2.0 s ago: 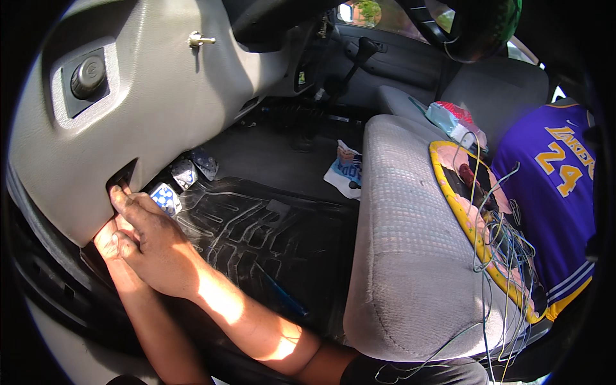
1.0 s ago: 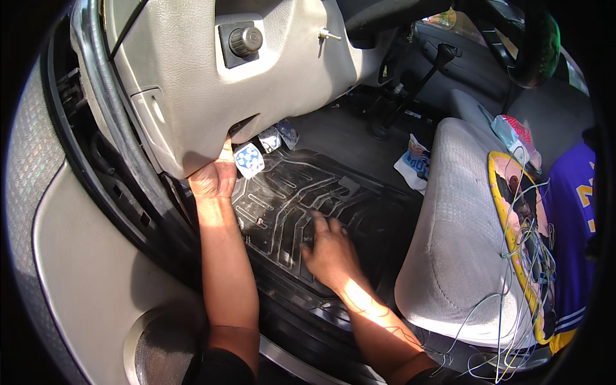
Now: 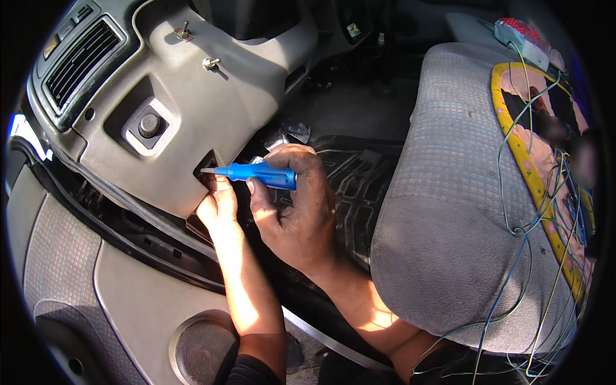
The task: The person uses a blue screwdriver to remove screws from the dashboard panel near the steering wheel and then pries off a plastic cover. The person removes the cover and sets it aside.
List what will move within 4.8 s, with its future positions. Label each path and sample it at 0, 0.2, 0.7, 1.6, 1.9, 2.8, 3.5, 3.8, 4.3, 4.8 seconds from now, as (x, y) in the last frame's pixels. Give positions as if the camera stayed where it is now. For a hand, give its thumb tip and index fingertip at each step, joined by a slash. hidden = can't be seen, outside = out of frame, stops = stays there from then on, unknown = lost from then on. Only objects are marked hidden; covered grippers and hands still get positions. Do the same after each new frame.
blue screwdriver: (248, 173) (249, 172) (256, 172) (235, 188) (248, 174) (244, 182) (230, 188) (236, 185) (232, 194) (241, 182)
left hand: (191, 177)/(194, 164) (191, 176)/(194, 164) (190, 178)/(192, 166) (198, 183)/(201, 173) (192, 179)/(195, 168) (192, 180)/(197, 171) (195, 182)/(198, 174) (207, 177)/(209, 170) (214, 174)/(217, 166) (201, 171)/(202, 158)
right hand: (255, 183)/(273, 159) (250, 180)/(273, 156) (259, 182)/(281, 159) (243, 211)/(245, 200) (256, 188)/(269, 168) (252, 200)/(262, 177) (233, 212)/(248, 169) (245, 206)/(253, 170) (239, 207)/(243, 178) (252, 191)/(267, 161)

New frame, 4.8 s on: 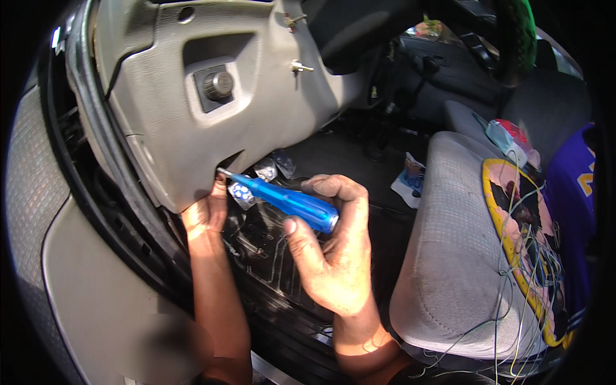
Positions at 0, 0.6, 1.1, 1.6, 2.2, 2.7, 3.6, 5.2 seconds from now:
blue screwdriver: (279, 198) (273, 197) (273, 201) (265, 206) (264, 203) (272, 198) (279, 194) (272, 197)
left hand: (188, 169)/(191, 157) (184, 172)/(186, 161) (183, 173)/(187, 160) (178, 177)/(180, 166) (180, 176)/(182, 163) (197, 173)/(191, 159) (201, 175)/(193, 161) (181, 178)/(183, 166)
right hand: (283, 211)/(311, 187) (288, 210)/(308, 193) (269, 223)/(298, 193) (259, 227)/(286, 196) (272, 223)/(291, 201) (285, 210)/(311, 195) (301, 207)/(321, 193) (278, 211)/(306, 183)

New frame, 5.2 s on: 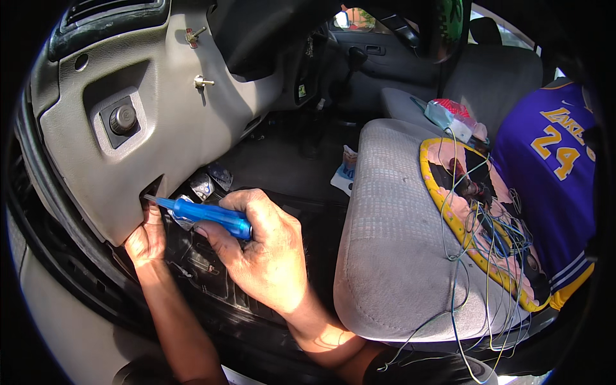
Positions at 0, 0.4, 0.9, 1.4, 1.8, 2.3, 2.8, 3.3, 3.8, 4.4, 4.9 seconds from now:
right hand: (207, 225)/(228, 193) (202, 227)/(220, 210) (192, 238)/(208, 202) (206, 235)/(225, 205) (202, 224)/(223, 201) (198, 232)/(222, 199) (200, 234)/(216, 208) (182, 241)/(209, 208) (183, 232)/(211, 204) (186, 230)/(211, 200) (187, 239)/(207, 211)

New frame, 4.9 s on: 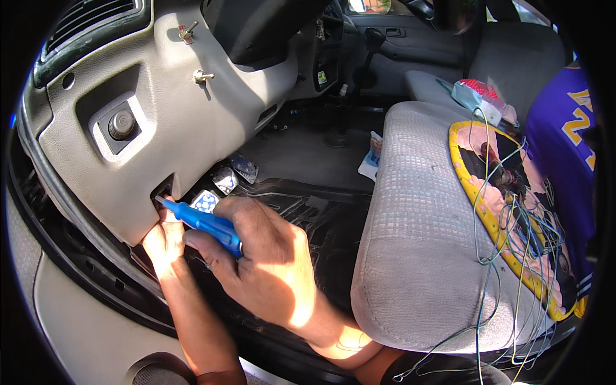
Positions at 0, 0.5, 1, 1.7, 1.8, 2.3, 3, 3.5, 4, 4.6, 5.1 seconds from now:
blue screwdriver: (200, 221) (193, 214) (196, 232) (196, 213) (241, 213) (231, 216) (202, 221) (200, 220) (178, 226) (239, 194) (292, 198)
left hand: (144, 204)/(147, 194) (151, 226)/(144, 199) (203, 211)/(194, 206) (150, 208)/(144, 198) (156, 198)/(153, 188) (155, 204)/(157, 195) (149, 206)/(165, 201) (148, 212)/(153, 201) (161, 212)/(147, 192) (151, 211)/(146, 191) (298, 351)/(294, 343)
right hand: (199, 241)/(218, 212) (210, 240)/(214, 203) (193, 245)/(194, 213) (189, 230)/(194, 199) (213, 224)/(227, 188) (208, 222)/(226, 201) (192, 236)/(209, 207) (204, 226)/(225, 201) (196, 242)/(212, 207) (238, 188)/(265, 181) (286, 201)/(288, 190)

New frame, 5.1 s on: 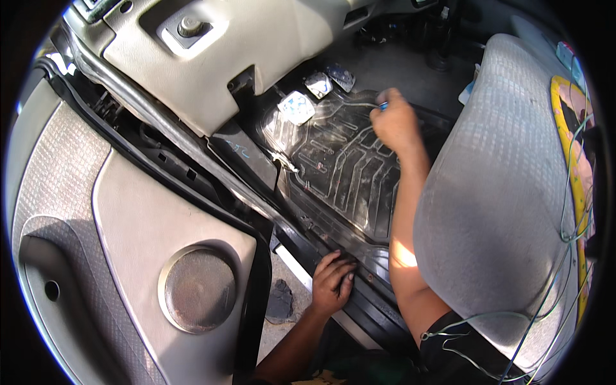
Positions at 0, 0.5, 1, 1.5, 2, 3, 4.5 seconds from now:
blue screwdriver: (383, 106) (381, 185) stops
gray plastic latch cover: (284, 161) (284, 161) (283, 150) (283, 110) (252, 93) (249, 91) (259, 90)
right hand: (379, 110)/(383, 100) (310, 158)/(317, 136) (293, 167)/(299, 161) (289, 116)/(287, 101) (269, 104)/(262, 83) (256, 105)/(257, 93) (275, 104)/(265, 95)

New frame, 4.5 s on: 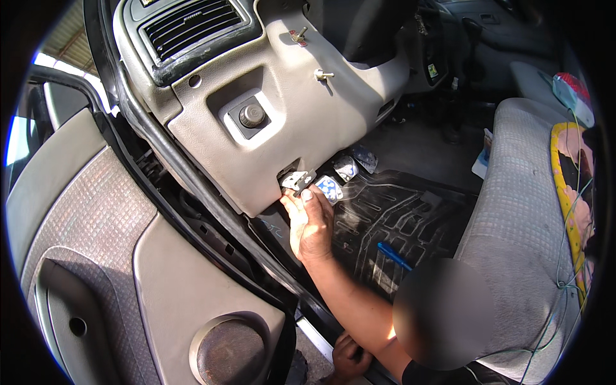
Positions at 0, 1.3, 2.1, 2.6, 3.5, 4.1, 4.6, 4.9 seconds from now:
gray plastic latch cover: (297, 181) (297, 183) (299, 182) (292, 178) (290, 178) (299, 179) (293, 175) (285, 177)
right hand: (308, 193)/(298, 183) (304, 191)/(296, 182) (317, 187)/(301, 180) (292, 182)/(291, 190) (288, 178)/(280, 182) (310, 182)/(295, 176) (296, 174)/(293, 181) (290, 175)/(287, 182)

